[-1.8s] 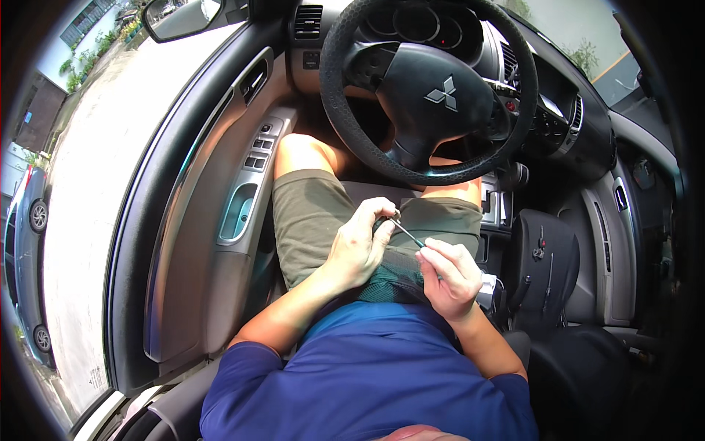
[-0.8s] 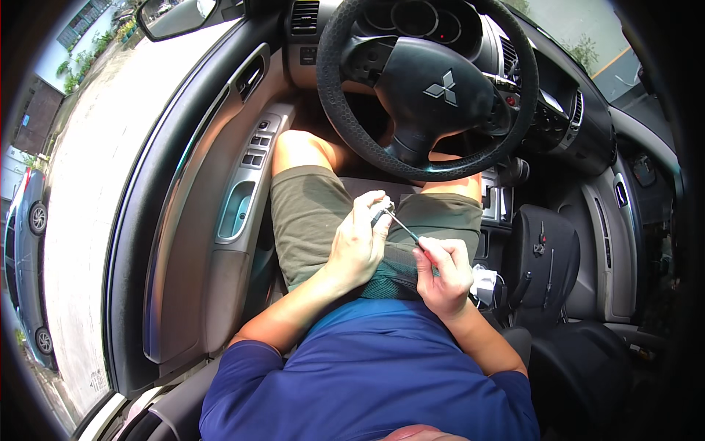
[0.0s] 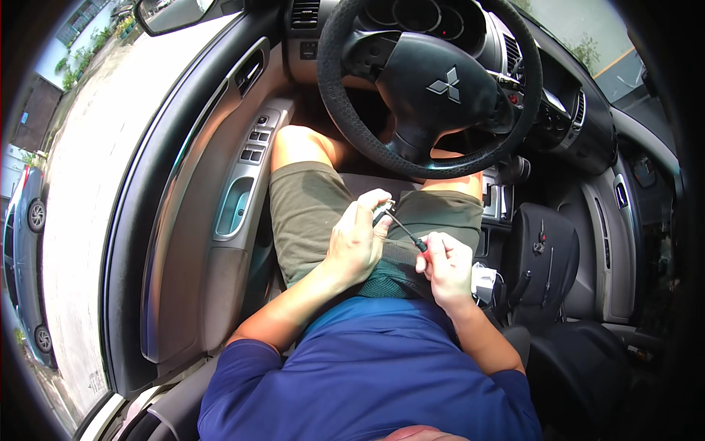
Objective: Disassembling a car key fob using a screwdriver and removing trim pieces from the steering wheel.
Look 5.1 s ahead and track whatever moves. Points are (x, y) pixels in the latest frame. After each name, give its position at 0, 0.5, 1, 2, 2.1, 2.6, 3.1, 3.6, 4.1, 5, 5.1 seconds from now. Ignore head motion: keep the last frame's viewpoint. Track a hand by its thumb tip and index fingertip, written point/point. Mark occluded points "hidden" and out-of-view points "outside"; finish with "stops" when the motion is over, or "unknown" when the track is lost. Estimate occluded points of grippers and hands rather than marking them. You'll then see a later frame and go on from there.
red-handled screwdriver: (421, 245) (423, 241) (417, 246) (476, 241) (478, 234) (486, 228) (464, 204) (433, 207) (436, 214) (424, 211) (422, 211)
silver steering wheel button panel: (382, 211) (385, 214) (385, 214) (389, 221) (389, 222) (398, 218) (397, 211) (391, 206) (394, 209) (389, 214) (389, 215)
left hand: (384, 217)/(383, 193) (388, 221)/(387, 197) (389, 222)/(388, 197) (383, 215)/(377, 190) (384, 214)/(381, 193) (390, 219)/(381, 200) (383, 205)/(373, 201) (387, 220)/(376, 214) (390, 223)/(377, 217) (389, 226)/(385, 192) (389, 225)/(388, 194)
right hand: (426, 236)/(418, 245) (427, 244)/(427, 240) (420, 250)/(420, 237) (472, 242)/(476, 238) (473, 233)/(478, 232) (477, 228)/(481, 229) (438, 204)/(443, 198) (400, 211)/(411, 211) (404, 218)/(410, 210) (398, 216)/(405, 211) (399, 215)/(405, 211)

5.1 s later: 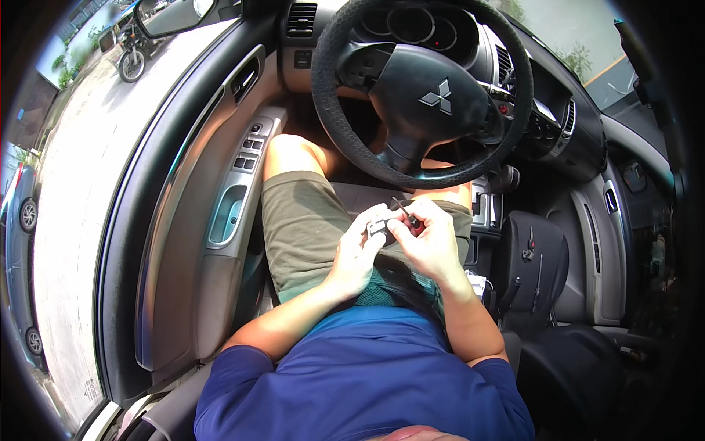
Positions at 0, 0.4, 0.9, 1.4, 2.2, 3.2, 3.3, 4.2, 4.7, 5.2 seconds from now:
red-handled screwdriver: (413, 220) (403, 226) (418, 240) (409, 244) (408, 238) (409, 243) (408, 239) (406, 240) (404, 240) (401, 234)
silver steering wheel button panel: (380, 225) (385, 225) (370, 205) (367, 209) (363, 207) (367, 208) (367, 208) (370, 210) (364, 208) (359, 207)
left hand: (381, 235)/(380, 204) (379, 230)/(378, 224) (368, 215)/(355, 182) (367, 217)/(358, 186) (365, 216)/(356, 182) (365, 220)/(357, 188) (364, 219)/(356, 187) (365, 218)/(362, 188) (361, 216)/(359, 187) (359, 216)/(353, 185)
right hand: (390, 224)/(396, 220) (397, 231)/(390, 211) (425, 251)/(430, 236) (418, 255)/(421, 246) (414, 249)/(416, 238) (413, 250)/(416, 234) (412, 249)/(416, 231) (403, 248)/(409, 236) (403, 246)/(406, 233) (404, 242)/(405, 227)

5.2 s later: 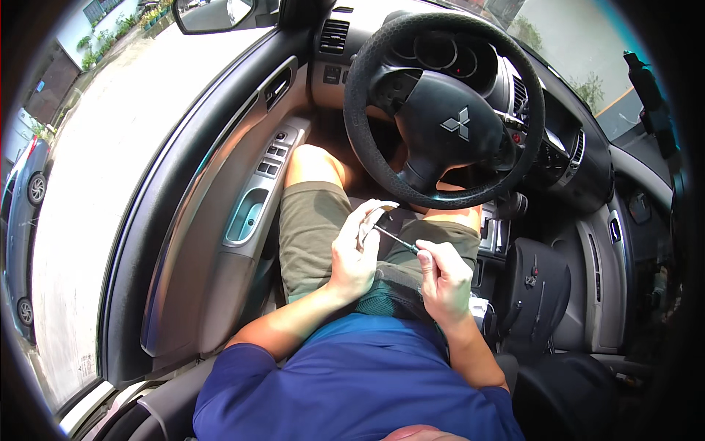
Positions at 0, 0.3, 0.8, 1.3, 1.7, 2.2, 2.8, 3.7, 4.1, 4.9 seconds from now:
red-handled screwdriver: (414, 249) (411, 250) (409, 251) (415, 256) (415, 256) (406, 255) (394, 250) (523, 308) (536, 315) (538, 315)
silver steering wheel button panel: (377, 220) (376, 219) (378, 223) (382, 225) (382, 224) (382, 224) (372, 229) (384, 242) (403, 243) (431, 250)
left hand: (376, 229)/(373, 199) (374, 228)/(372, 199) (378, 232)/(375, 205) (381, 234)/(379, 208) (380, 231)/(378, 205) (378, 229)/(379, 207) (371, 237)/(372, 211) (381, 224)/(393, 221) (403, 232)/(408, 225) (443, 268)/(436, 236)
right hand: (416, 257)/(419, 243) (413, 259)/(417, 242) (412, 261)/(416, 251) (416, 260)/(420, 252) (418, 261)/(420, 247) (412, 260)/(409, 248) (400, 266)/(399, 250) (519, 308)/(526, 303) (533, 281)/(536, 279) (475, 261)/(476, 255)

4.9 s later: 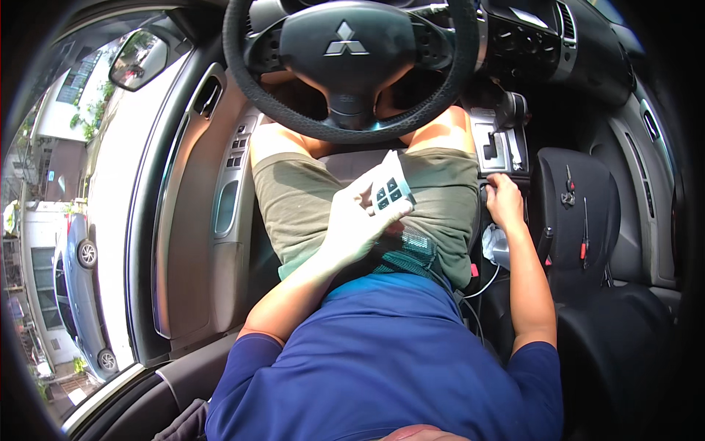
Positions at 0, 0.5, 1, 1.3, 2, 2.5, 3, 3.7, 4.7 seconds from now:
silver steering wheel button panel: (390, 190) (386, 184) (338, 166) (299, 181) (307, 192) (323, 182) (340, 178) (261, 80) (267, 59)
left hand: (407, 207)/(397, 172) (385, 189)/(385, 168) (299, 154)/(334, 134) (266, 161)/(313, 147) (275, 162)/(330, 149) (299, 158)/(339, 155) (359, 194)/(346, 142) (279, 104)/(255, 51) (279, 79)/(263, 29)
right hand: (490, 187)/(490, 179) (487, 205)/(487, 192) (487, 202)/(488, 191) (489, 204)/(489, 193) (487, 202)/(486, 198) (490, 191)/(487, 189) (486, 197)/(485, 194) stops

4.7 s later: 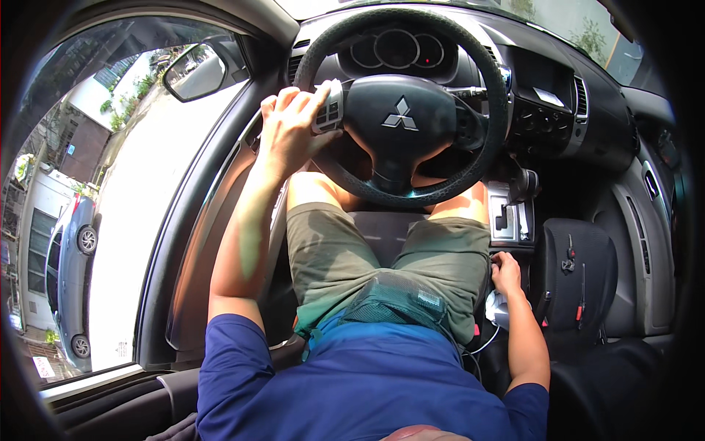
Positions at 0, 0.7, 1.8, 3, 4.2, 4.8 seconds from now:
silver steering wheel button panel: (327, 111) (329, 107) (339, 107) (350, 112) (350, 109) (357, 113)
left hand: (334, 133)/(331, 83) (337, 130)/(328, 86) (326, 130)/(318, 126) (322, 108)/(336, 109) (329, 112)/(340, 104) (341, 123)/(345, 104)
right hand: (495, 265)/(495, 259) (495, 264)/(494, 259) (377, 131)/(366, 105) (354, 123)/(327, 92) (358, 122)/(322, 90) (364, 122)/(341, 80)

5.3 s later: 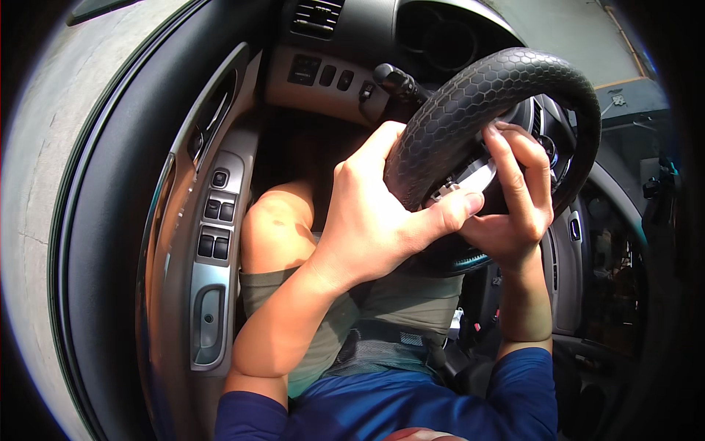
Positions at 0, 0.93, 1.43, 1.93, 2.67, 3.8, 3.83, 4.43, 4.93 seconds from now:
left hand: (477, 203)/(440, 146) (482, 206)/(440, 146) (472, 188)/(443, 133) (470, 185)/(440, 143) (442, 197)/(404, 79) (402, 111)/(371, 79) (398, 123)/(369, 93) (339, 102)/(335, 117) (279, 131)/(321, 146)
right hand: (452, 184)/(485, 126) (450, 191)/(484, 143) (446, 185)/(493, 142) (452, 184)/(486, 142) (445, 198)/(498, 130) (474, 269)/(491, 255) (473, 268)/(489, 255) (532, 265)/(538, 259) (476, 279)/(475, 273)

